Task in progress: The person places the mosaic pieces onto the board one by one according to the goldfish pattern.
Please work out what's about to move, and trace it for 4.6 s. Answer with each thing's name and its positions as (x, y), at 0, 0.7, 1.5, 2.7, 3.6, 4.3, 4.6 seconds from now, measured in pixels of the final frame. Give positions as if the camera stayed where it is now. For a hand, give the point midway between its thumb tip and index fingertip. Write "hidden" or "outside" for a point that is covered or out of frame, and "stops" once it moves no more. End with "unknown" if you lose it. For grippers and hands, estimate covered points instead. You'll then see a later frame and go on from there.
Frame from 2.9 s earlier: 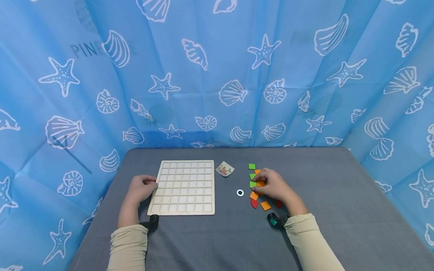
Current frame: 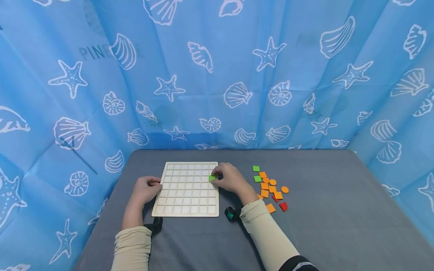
right hand: (215, 179) (216, 179) (217, 177) (261, 174) (260, 179) (261, 179) (262, 176)

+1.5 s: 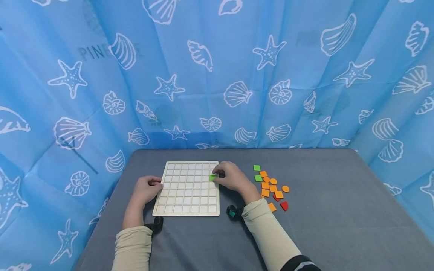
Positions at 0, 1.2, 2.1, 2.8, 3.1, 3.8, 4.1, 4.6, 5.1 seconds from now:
green square tile: (258, 178) (258, 178) (258, 178) (258, 177) (258, 174) (254, 168) (245, 167) (218, 171) (206, 176)
right hand: (217, 177) (262, 174) (261, 178) (261, 178) (262, 175) (256, 168) (247, 168) (220, 172) (208, 177)

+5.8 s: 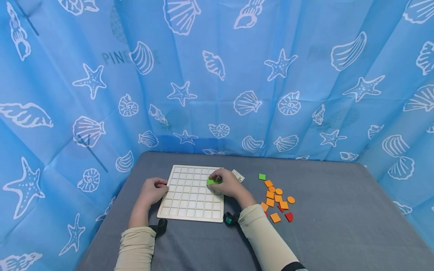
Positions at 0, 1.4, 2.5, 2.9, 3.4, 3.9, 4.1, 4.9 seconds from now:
green square tile: (262, 177) hidden (262, 176) (262, 176) (261, 175) (242, 172) (231, 173) (211, 177)
right hand: (213, 183) (245, 167) (265, 176) (265, 177) (264, 175) (247, 173) (235, 173) (214, 177)

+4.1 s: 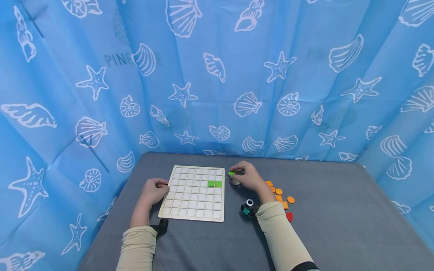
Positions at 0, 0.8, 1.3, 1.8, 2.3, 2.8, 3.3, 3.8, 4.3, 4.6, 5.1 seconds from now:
green square tile: (231, 173) (212, 177) stops
right hand: (235, 173) (214, 178) (214, 179) (215, 177) (214, 177) (215, 177) (225, 171) (262, 173) (287, 183) (290, 191) (288, 202)

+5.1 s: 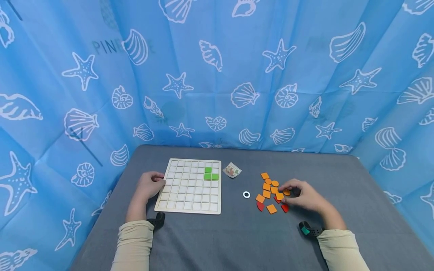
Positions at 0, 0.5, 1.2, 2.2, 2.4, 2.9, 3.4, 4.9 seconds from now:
orange square tile: (280, 196) (280, 196) (277, 189) (203, 180) (200, 180) stops
right hand: (285, 195) (284, 197) (282, 190) (207, 182) (204, 182) (203, 183) (203, 183) (267, 174)

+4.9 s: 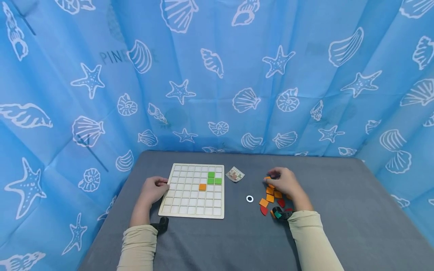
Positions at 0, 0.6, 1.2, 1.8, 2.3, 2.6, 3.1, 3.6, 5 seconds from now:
orange square tile: (267, 178) (267, 179) (267, 179) (260, 175) (233, 178) (214, 183) (201, 193) stops
right hand: (270, 177) (271, 180) (271, 180) (263, 176) (236, 179) (218, 184) (205, 194) (205, 195) (255, 180)

